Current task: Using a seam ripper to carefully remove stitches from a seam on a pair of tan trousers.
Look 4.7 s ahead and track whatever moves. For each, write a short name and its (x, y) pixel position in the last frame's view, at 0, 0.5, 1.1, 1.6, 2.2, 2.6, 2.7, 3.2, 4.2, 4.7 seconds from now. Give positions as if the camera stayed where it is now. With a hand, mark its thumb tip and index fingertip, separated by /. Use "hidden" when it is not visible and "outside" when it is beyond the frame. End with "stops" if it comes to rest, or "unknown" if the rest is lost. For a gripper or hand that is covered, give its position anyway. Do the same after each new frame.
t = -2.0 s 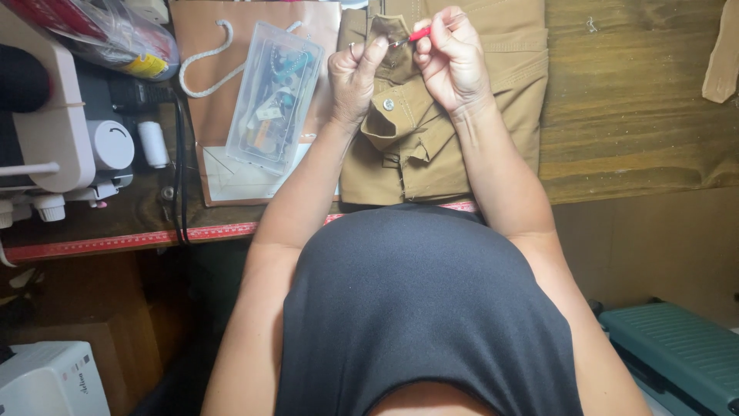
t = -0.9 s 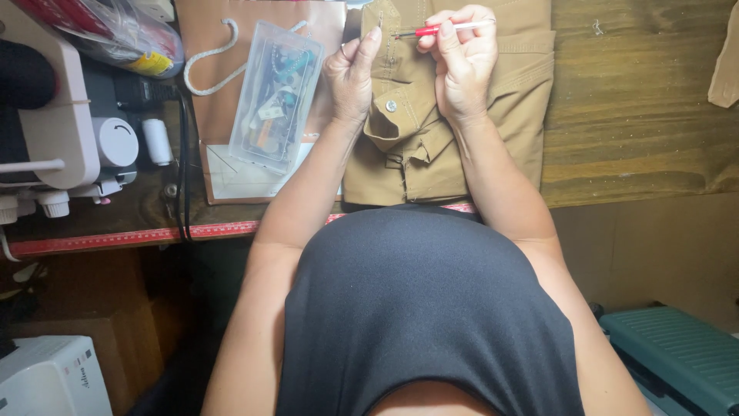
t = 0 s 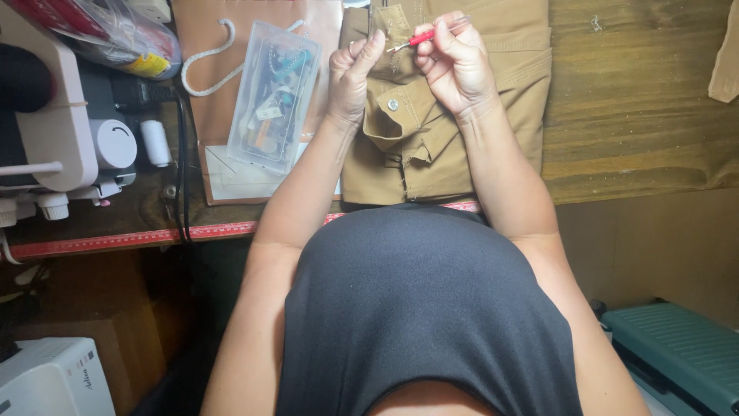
red seam ripper: (424, 37) (441, 31) (429, 37) (433, 36) (429, 33) (437, 32) (436, 32) (422, 40) (430, 33) (435, 31)
left hand: (381, 38)/(374, 69) (383, 45)/(389, 43) (376, 43)/(383, 44) (369, 40)/(351, 75) (369, 41)/(364, 66) (370, 40)/(356, 74) (369, 39)/(361, 69) (369, 40)/(358, 75) (368, 39)/(364, 62) (375, 36)/(363, 61)
right hand: (436, 23)/(443, 28) (454, 20)/(463, 18) (443, 30)/(457, 26) (446, 32)/(460, 27) (444, 29)/(455, 24) (451, 26)/(458, 22) (453, 27)/(461, 22) (436, 36)/(448, 30) (444, 29)/(455, 26) (448, 29)/(462, 25)

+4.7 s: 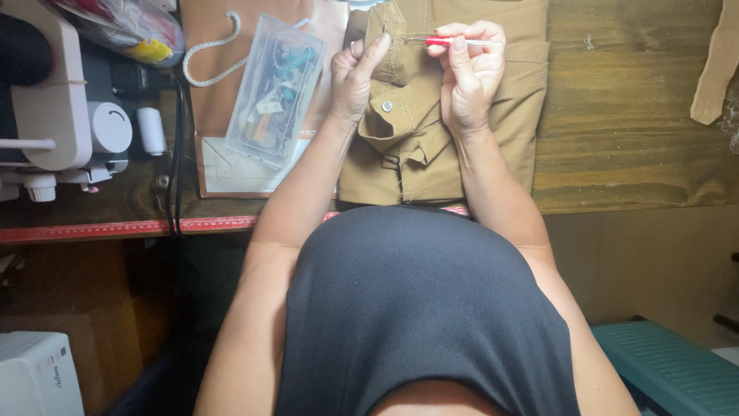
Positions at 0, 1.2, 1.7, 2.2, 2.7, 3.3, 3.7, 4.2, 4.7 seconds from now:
red seam ripper: (442, 40) (430, 48) (434, 51) (410, 65) (432, 45) (437, 50) (447, 44) (443, 32) (473, 52)
left hand: (384, 42)/(371, 65) (388, 45)/(392, 65) (391, 50)/(398, 48) (389, 49)/(392, 59) (384, 45)/(393, 38) (404, 55)/(399, 53) (405, 52)/(402, 56) stops
right hand: (456, 39)/(468, 37) (445, 39)/(451, 37) (452, 37)/(452, 47) (431, 58)/(439, 54) (413, 50)/(415, 34) (415, 52)/(414, 56) (423, 50)/(417, 51) (423, 52)/(422, 54) (461, 16)/(445, 23)

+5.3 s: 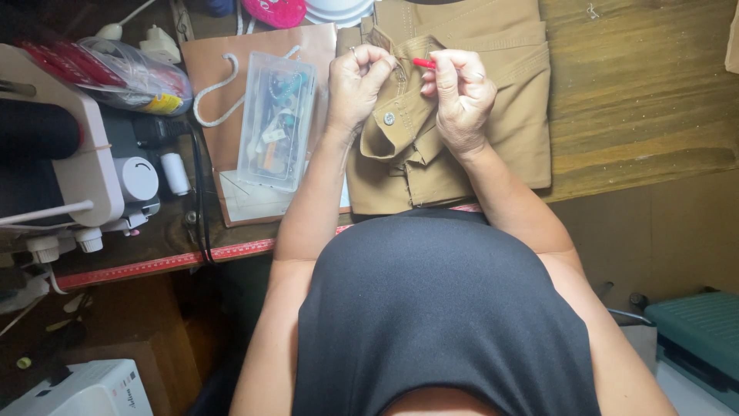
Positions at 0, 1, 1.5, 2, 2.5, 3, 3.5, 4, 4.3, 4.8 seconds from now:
red seam ripper: (426, 64) (412, 80) (407, 64) (412, 82) (407, 85) (411, 89) (412, 88) (414, 86) (414, 86) (425, 70)
left hand: (391, 60)/(394, 65) (387, 59)/(391, 65) (385, 65)/(387, 71) (383, 59)/(387, 62) (383, 55)/(381, 62) (385, 61)/(384, 62) (384, 58)/(383, 61) (386, 58)/(386, 60) (385, 60)/(384, 63) (394, 57)/(371, 34)
right hand: (444, 60)/(436, 56) (418, 92)/(419, 81) (409, 74)/(413, 61) (414, 94)/(415, 84) (409, 97)/(408, 82) (412, 100)/(412, 88) (414, 97)/(414, 87) (415, 96)/(415, 88) (415, 95)/(415, 88) (434, 81)/(424, 72)

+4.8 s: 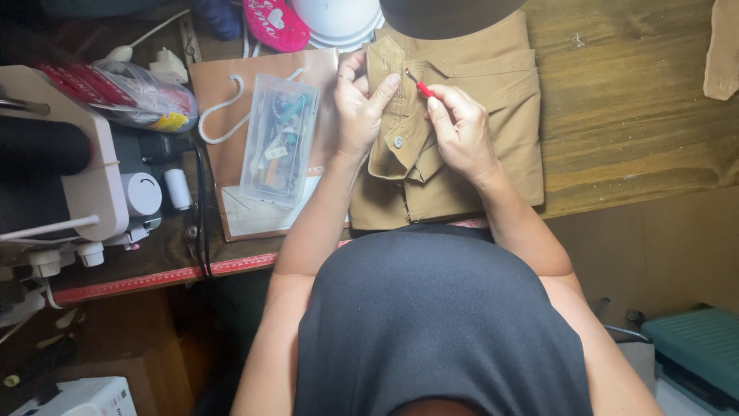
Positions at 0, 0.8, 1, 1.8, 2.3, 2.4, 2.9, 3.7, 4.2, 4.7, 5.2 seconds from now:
red seam ripper: (425, 90) (422, 97) (417, 93) (416, 97) (429, 106) (427, 104) (431, 104) (426, 99) (422, 99) (440, 95) (433, 98)
left hand: (395, 78)/(373, 57) (405, 90)/(407, 86) (404, 89)/(404, 83) (391, 79)/(397, 90) (387, 74)/(377, 104) (387, 73)/(379, 104) (387, 73)/(374, 105) (397, 85)/(394, 101) (413, 99)/(412, 98) (411, 97)/(407, 95) (390, 80)/(368, 115)
right hand: (433, 100)/(424, 92) (429, 104)/(423, 95) (427, 102)/(420, 99) (425, 103)/(421, 105) (437, 112)/(430, 107) (437, 111)/(430, 108) (441, 113)/(433, 107) (433, 108)/(427, 101) (431, 105)/(426, 102) (452, 99)/(441, 92) (444, 108)/(433, 97)

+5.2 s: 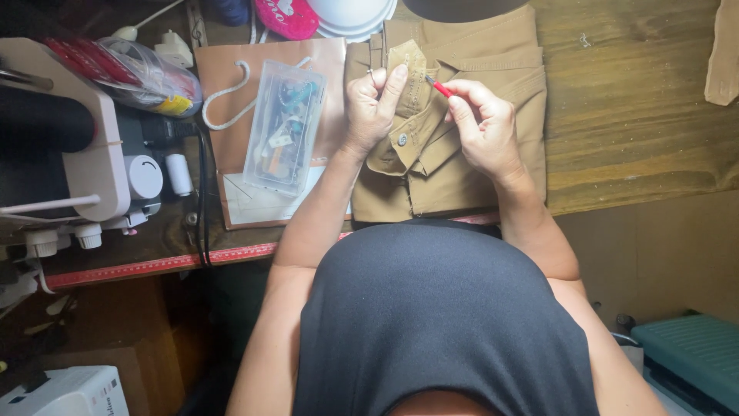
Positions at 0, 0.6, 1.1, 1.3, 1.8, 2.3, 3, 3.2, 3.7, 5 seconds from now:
red seam ripper: (442, 89) (436, 89) (432, 89) (438, 88) (436, 90) (438, 96) (428, 91) (434, 101) (449, 86) (425, 94)
left hand: (399, 70)/(375, 104) (398, 68)/(371, 103) (414, 85)/(399, 93) (414, 87)/(406, 88) (416, 92)/(421, 81) (422, 96)/(427, 87) (394, 69)/(391, 83) (388, 65)/(380, 91) (381, 58)/(373, 86) (388, 61)/(370, 95)
right hand: (453, 100)/(442, 88) (448, 97)/(438, 83) (443, 95)/(433, 85) (448, 91)/(436, 83) (449, 93)/(440, 87) (453, 91)/(445, 98) (411, 89)/(414, 97) (415, 88)/(416, 102) (443, 95)/(447, 78) (432, 98)/(430, 95)

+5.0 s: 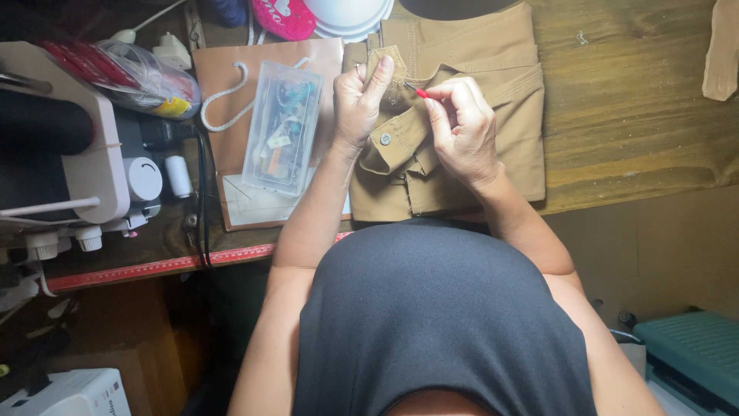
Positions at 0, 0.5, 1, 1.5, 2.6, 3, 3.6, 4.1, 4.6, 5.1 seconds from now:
red seam ripper: (424, 94) (431, 90) (427, 89) (416, 102) (428, 89) (428, 72) (439, 74) (423, 77) (514, 40) (416, 79)
left hand: (387, 61)/(369, 95) (418, 90)/(414, 82) (413, 86)/(413, 78) (391, 67)/(405, 76) (394, 67)/(384, 99) (393, 67)/(385, 59) (392, 63)/(386, 93) (393, 65)/(381, 100) (371, 55)/(361, 86) (378, 60)/(363, 102)
right hand: (431, 97)/(429, 94) (441, 91)/(435, 88) (435, 92)/(432, 88) (417, 110)/(419, 100) (422, 90)/(427, 64) (415, 77)/(416, 78) (420, 72)/(415, 70) (413, 75)/(414, 79) (497, 35)/(500, 42) (401, 78)/(404, 75)

